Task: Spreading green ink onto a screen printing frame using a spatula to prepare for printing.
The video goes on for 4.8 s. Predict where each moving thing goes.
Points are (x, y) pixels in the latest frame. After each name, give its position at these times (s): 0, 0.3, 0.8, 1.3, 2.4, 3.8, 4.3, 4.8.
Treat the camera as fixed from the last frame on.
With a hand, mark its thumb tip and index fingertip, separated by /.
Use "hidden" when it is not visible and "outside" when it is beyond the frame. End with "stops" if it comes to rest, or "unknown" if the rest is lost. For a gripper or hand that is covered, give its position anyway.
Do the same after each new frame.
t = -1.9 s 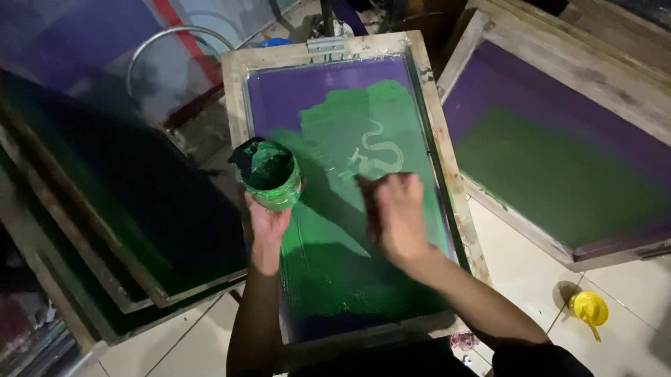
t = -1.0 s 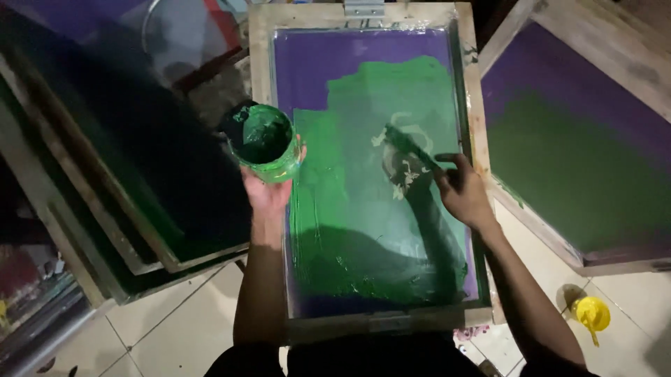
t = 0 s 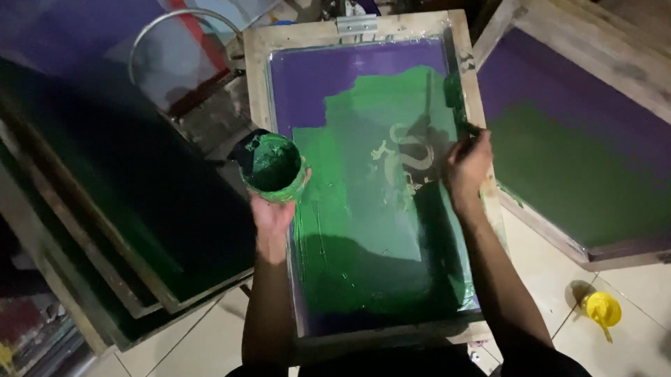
green ink jar: (276, 167) (280, 163) (270, 176) (272, 173) (272, 157) (264, 158) (260, 157) (271, 156)
ink-covered spatula: (459, 110) (462, 115) (442, 110) (422, 83) (347, 124) (330, 154) (331, 166) (366, 129)
left hand: (246, 169)/(268, 152) (246, 167)/(268, 148) (237, 184)/(263, 160) (247, 176)/(267, 155) (242, 168)/(260, 146) (241, 172)/(258, 143) (236, 168)/(255, 146) (237, 169)/(266, 144)
right hand: (459, 144)/(470, 133) (468, 147)/(476, 134) (449, 137)/(457, 131) (443, 115)/(446, 111) (377, 157)/(376, 134) (360, 166)/(360, 163) (353, 170)/(362, 175) (407, 139)/(400, 139)

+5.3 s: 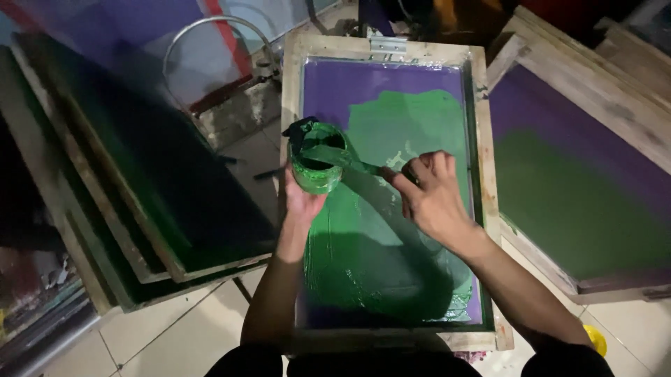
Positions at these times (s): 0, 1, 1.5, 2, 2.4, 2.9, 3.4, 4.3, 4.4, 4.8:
green ink jar: (318, 156) (321, 158) (295, 163) (302, 157) (294, 158) (294, 158) (297, 159) (288, 196) stops
ink-covered spatula: (356, 165) (366, 167) (440, 224) (493, 292) (455, 300) (488, 314) (492, 321) (469, 304) (465, 304) (430, 310)
left hand: (289, 164)/(308, 145) (292, 158)/(315, 143) (274, 155)/(298, 142) (280, 157)/(306, 142) (281, 158)/(307, 143) (284, 164)/(311, 144) (288, 166)/(317, 145) (269, 196)/(303, 178) stops
right hand: (400, 186)/(404, 193) (395, 188)/(389, 183) (462, 236)/(460, 222) (522, 311)/(516, 295) (495, 324)/(479, 291) (519, 335)/(517, 318) (519, 338)/(511, 321) (505, 330)/(495, 304) (500, 329)/(489, 304) (456, 325)/(460, 329)

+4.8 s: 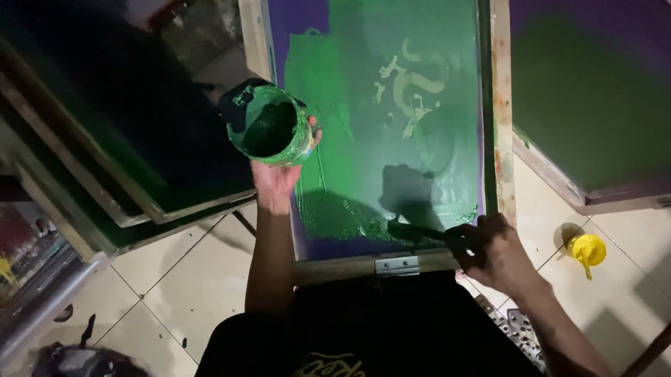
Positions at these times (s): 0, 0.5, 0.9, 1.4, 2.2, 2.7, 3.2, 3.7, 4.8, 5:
green ink jar: (270, 126) (273, 125) (272, 125) (279, 124) (297, 121) (304, 128) (308, 127) (304, 125) (330, 139) (329, 136)
ink-covered spatula: (431, 235) (406, 236) (386, 231) (372, 214) (408, 140) (367, 146) (415, 153) (372, 137) (373, 136) (371, 144)
left hand: (248, 123)/(285, 97) (248, 123)/(285, 98) (250, 125)/(287, 99) (249, 126)/(283, 97) (260, 129)/(293, 99) (263, 131)/(294, 100) (268, 128)/(301, 99) (269, 128)/(301, 100) (290, 125)/(314, 114) (284, 123)/(306, 115)
right hand: (457, 247)/(461, 252) (425, 254)/(430, 251) (406, 249)/(403, 239) (387, 236)/(391, 229) (447, 171)/(450, 158) (425, 172)/(417, 179) (495, 166)/(446, 159) (413, 157)/(404, 149) (417, 168)/(418, 162) (405, 162)/(406, 151)

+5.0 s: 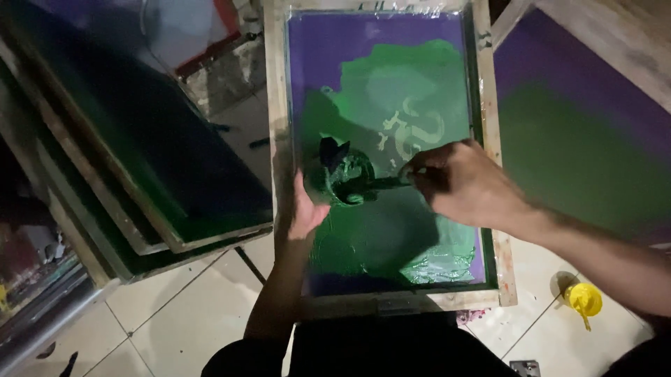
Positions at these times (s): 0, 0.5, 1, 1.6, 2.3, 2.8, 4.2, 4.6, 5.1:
green ink jar: (341, 176) (325, 166) (336, 173) (317, 165) (293, 156) (301, 161) (301, 162) (304, 157) (326, 158)
ink-covered spatula: (386, 183) (387, 181) (387, 189) (438, 158) (417, 192) (397, 249) (365, 167) (393, 128) (382, 160)
left hand: (301, 163)/(321, 156) (301, 161)/(321, 151) (308, 159)/(333, 146) unknown
right hand: (417, 201)/(418, 191) (419, 209)/(422, 208) (434, 207)/(441, 215) (493, 178)/(496, 173) (444, 220)/(445, 206) (419, 278)/(424, 259) (395, 197)/(400, 201) (411, 158)/(416, 145) (440, 182)/(438, 188)

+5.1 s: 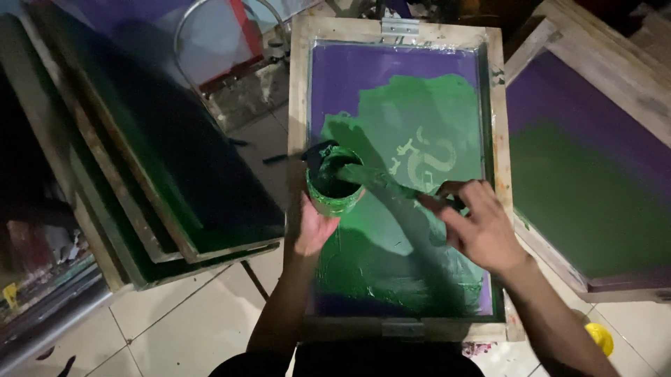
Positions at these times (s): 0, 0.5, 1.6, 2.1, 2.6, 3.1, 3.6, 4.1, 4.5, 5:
green ink jar: (335, 180) (335, 183) (290, 179) (291, 176) (292, 175) (294, 174) (294, 176) (287, 170) (282, 172) (283, 173)
ink-covered spatula: (390, 186) (428, 191) (388, 124) (374, 131) (368, 158) (397, 117) (382, 123) (380, 129) (373, 130) (353, 128)
left hand: (304, 186)/(332, 167) (303, 186)/(335, 165) (279, 182)/(304, 164) (278, 179)/(299, 163) (278, 176)/(298, 162) (282, 175)/(300, 161) (283, 176)/(301, 162) (276, 170)/(292, 155) (268, 169)/(287, 155) (270, 171)/(289, 157)
right hand: (446, 211)/(444, 217) (510, 205)/(463, 195) (411, 163)/(416, 138) (400, 170)/(403, 140) (397, 190)/(399, 174) (416, 155)/(429, 135) (391, 173)/(402, 146) (396, 156)/(395, 148) (373, 177)/(389, 153) (361, 175)/(372, 147)

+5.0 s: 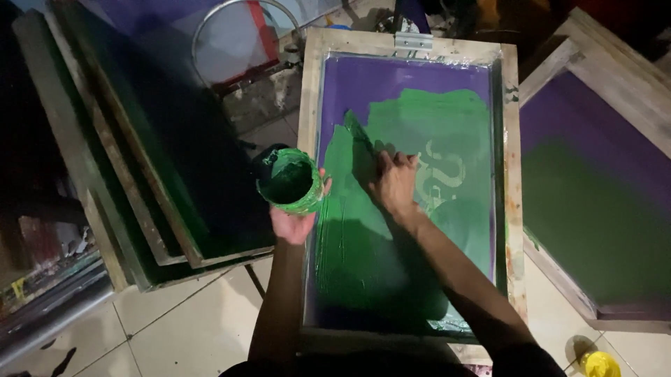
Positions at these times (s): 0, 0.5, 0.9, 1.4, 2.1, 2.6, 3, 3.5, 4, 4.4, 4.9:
green ink jar: (290, 181) (287, 178) (287, 176) (293, 175) (299, 175) (297, 173) (289, 162) (293, 161) (293, 163) (314, 166) (328, 173)
ink-covered spatula: (363, 138) (353, 154) (348, 174) (351, 188) (351, 207) (348, 212) (346, 220) (346, 229) (383, 225) (382, 158) (369, 193)
left hand: (278, 179)/(297, 166) (277, 178)/(294, 162) (274, 177)/(292, 160) (275, 176)/(296, 162) (277, 174)/(298, 161) (273, 177)/(292, 162) (266, 167)/(282, 153) (265, 165)/(286, 150) (265, 167)/(288, 151) (279, 167)/(304, 150) (289, 172)/(309, 153)
right hand: (368, 186)/(380, 159) (381, 182)/(381, 169) (375, 189)/(388, 194) (377, 198)/(391, 206) (375, 217)/(390, 224) (375, 225)/(394, 231) (378, 232)/(394, 239) (375, 241)/(390, 247) (424, 232)/(411, 226) (416, 191)/(427, 190) (417, 213)/(407, 212)

